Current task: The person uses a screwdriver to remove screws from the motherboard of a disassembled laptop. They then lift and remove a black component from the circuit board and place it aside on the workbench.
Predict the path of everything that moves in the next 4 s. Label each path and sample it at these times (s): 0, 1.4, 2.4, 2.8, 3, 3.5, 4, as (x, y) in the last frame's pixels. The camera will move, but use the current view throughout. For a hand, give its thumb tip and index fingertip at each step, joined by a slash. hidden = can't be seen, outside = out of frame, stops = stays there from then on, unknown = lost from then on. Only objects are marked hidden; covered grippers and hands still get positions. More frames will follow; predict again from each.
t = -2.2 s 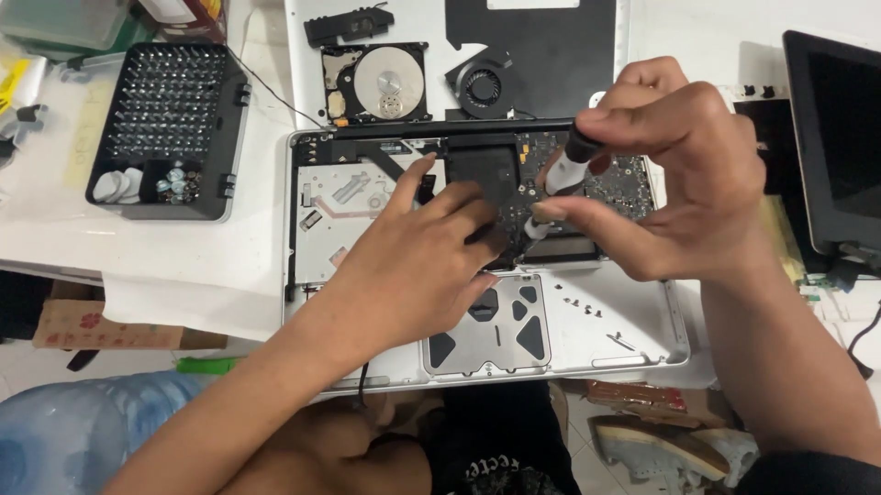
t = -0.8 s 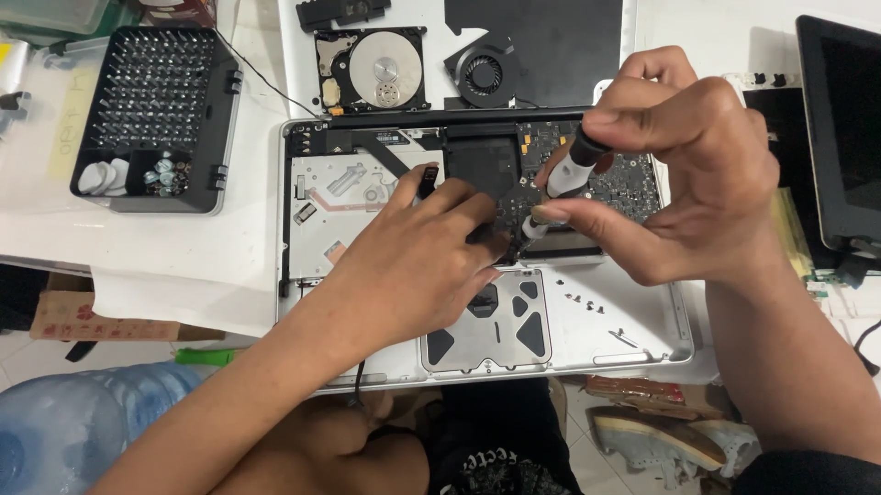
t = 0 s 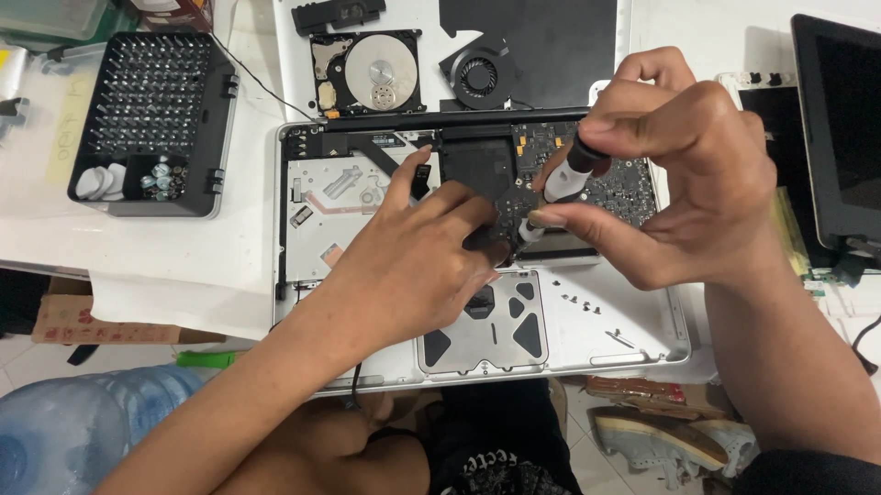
white and black precision screwdriver: (562, 184) (559, 197) (578, 194) (568, 199) (572, 201) (579, 200) (580, 199)
left hand: (498, 278)/(475, 276) (498, 283)/(493, 264) (496, 283)/(490, 264) (497, 283)/(494, 263) (500, 281)/(500, 258) (500, 283)/(494, 264) (466, 243)/(481, 228)
right hand: (536, 212)/(614, 138) (520, 227)/(583, 165) (534, 234)/(617, 173) (548, 230)/(594, 179) (543, 228)/(599, 187) (559, 226)/(594, 184) (549, 231)/(592, 195)

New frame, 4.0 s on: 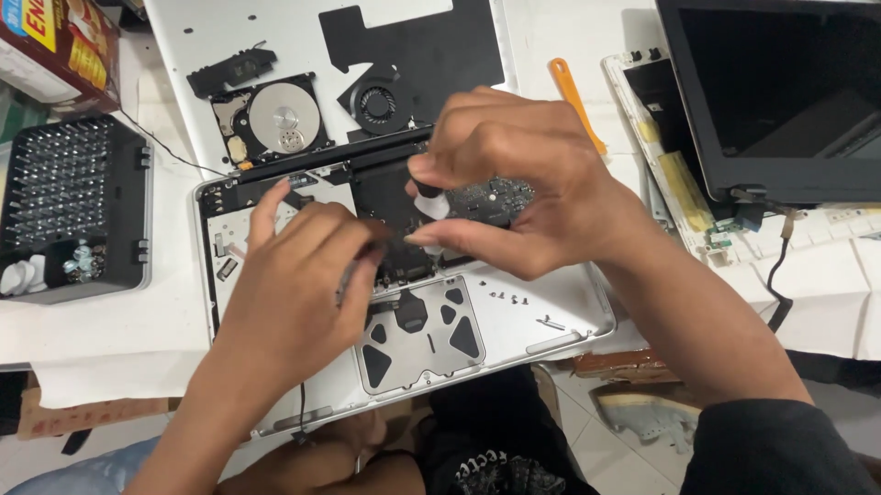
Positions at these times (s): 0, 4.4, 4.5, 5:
left hand: (375, 261)/(386, 244) outside outside outside
right hand: (411, 239)/(440, 199) (404, 238)/(428, 202) (403, 236)/(427, 201) (412, 237)/(420, 211)

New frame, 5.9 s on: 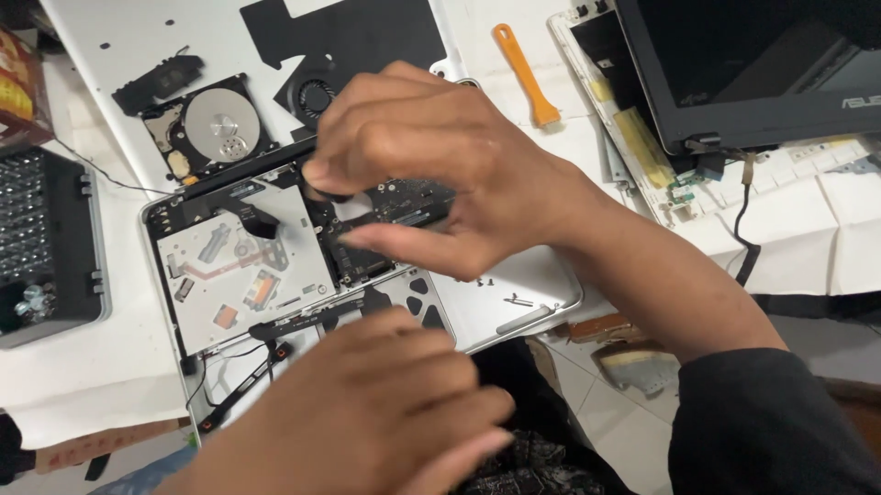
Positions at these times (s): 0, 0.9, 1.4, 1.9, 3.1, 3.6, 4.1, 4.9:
white and black precision screwdriver: (350, 206) (341, 195) (351, 200) (332, 205) (330, 227) (336, 179) (455, 147) (567, 41)
left hand: (506, 439)/(490, 415) (347, 291)/(337, 245) (358, 283)/(371, 260) (348, 280)/(374, 260) (374, 282)/(375, 261) (368, 282)/(368, 276) (367, 277)/(374, 268) (357, 279)/(370, 285)
right hand: (340, 236)/(344, 197) (330, 226)/(362, 174) (340, 237)/(368, 175) (332, 230)/(330, 170) (321, 254)/(306, 204) (322, 215)/(334, 134) (432, 177)/(463, 59) (548, 1)/outside

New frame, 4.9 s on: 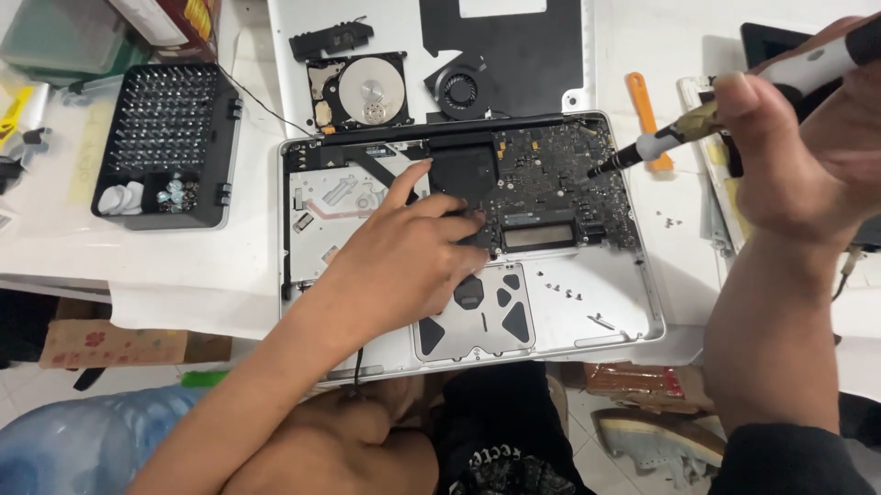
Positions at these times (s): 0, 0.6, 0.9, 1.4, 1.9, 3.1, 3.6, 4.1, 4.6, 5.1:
white and black precision screwdriver: (736, 107) (753, 272) (720, 274) (712, 273) (722, 276) (759, 300) (765, 307) (757, 308) (754, 309) (735, 296)
left hand: (460, 265)/(468, 274) (459, 254)/(453, 266) (463, 248)/(452, 263) (466, 249)/(458, 254) (490, 263)/(480, 243) (590, 290)/(556, 295) (581, 291)/(557, 297) (577, 290)/(555, 296) (574, 289)/(552, 296) (553, 276)/(537, 297)
right hand: (733, 70)/(790, 60) (810, 251)/(828, 272) (751, 259)/(831, 261) (740, 262)/(820, 261) (763, 261)/(838, 263) (827, 288)/(850, 306) (838, 310)/(876, 307) (826, 307)/(866, 315) (818, 309)/(837, 350) (759, 303)/outside

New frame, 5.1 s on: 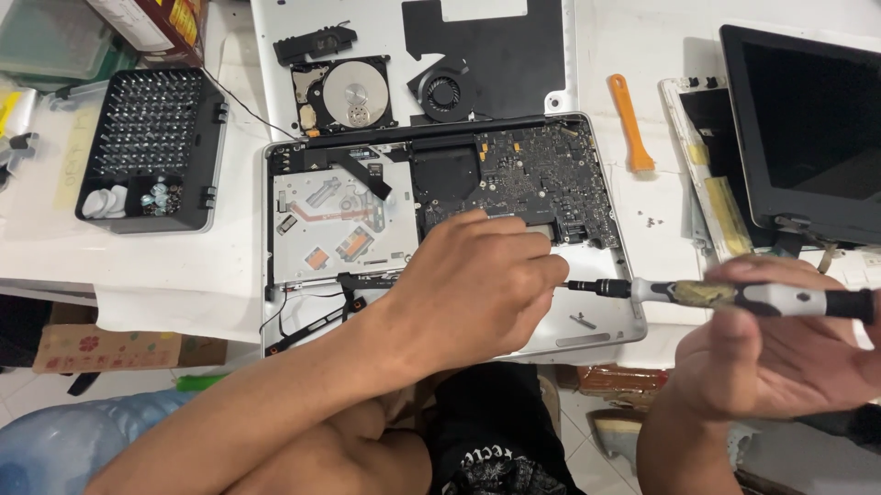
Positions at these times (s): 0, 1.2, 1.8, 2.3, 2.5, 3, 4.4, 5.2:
white and black precision screwdriver: (716, 294) (547, 37) (566, 48) (604, 49) (609, 46) (578, 87) (556, 147) (538, 180)
left hand: (537, 276)/(522, 297) (516, 236)/(494, 169) (513, 234)/(494, 172) (509, 230)/(494, 170) (500, 219)/(487, 164) (487, 234)/(455, 206) (375, 283)/(415, 265) (410, 259)/(426, 264)
right hand: (739, 301)/outside (535, 28)/outside (558, 20)/(598, 20) (596, 26)/(638, 31) (597, 25)/outside (566, 90)/(643, 20) (556, 157)/(609, 62) (541, 197)/(589, 106)

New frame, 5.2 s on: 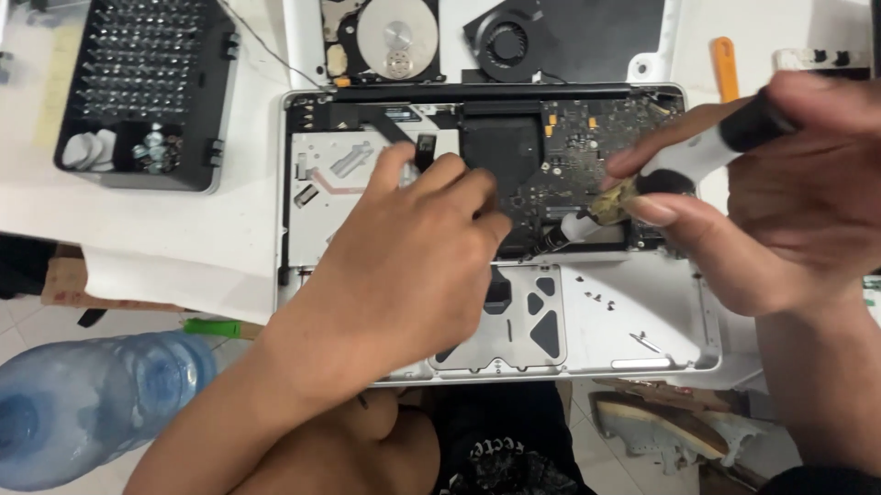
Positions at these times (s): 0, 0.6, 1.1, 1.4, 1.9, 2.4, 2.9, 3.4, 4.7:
white and black precision screwdriver: (654, 182) (797, 135) (783, 129) (790, 139) (644, 195) (691, 183) (743, 154) (788, 146) (852, 105)
tiny black screw: hidden hidden hidden hidden (587, 275) (587, 275) (596, 272) (603, 257) (595, 211)
left hand: (457, 254)/(473, 259) (598, 296)/(555, 285) (599, 323)/(570, 302) (586, 315)/(562, 279) (522, 269)/(530, 263) (566, 292)/(564, 261) (597, 295)/(596, 267) (610, 269)/(593, 268) (617, 211)/(605, 230)
right hand: (645, 200)/(779, 86) (803, 134)/(783, 107) (789, 109)/(836, 52) (769, 140)/(804, 101) (620, 227)/(673, 131) (670, 202)/(785, 74) (740, 157)/(724, 150) (794, 151)/(795, 83) (841, 122)/(857, 79)

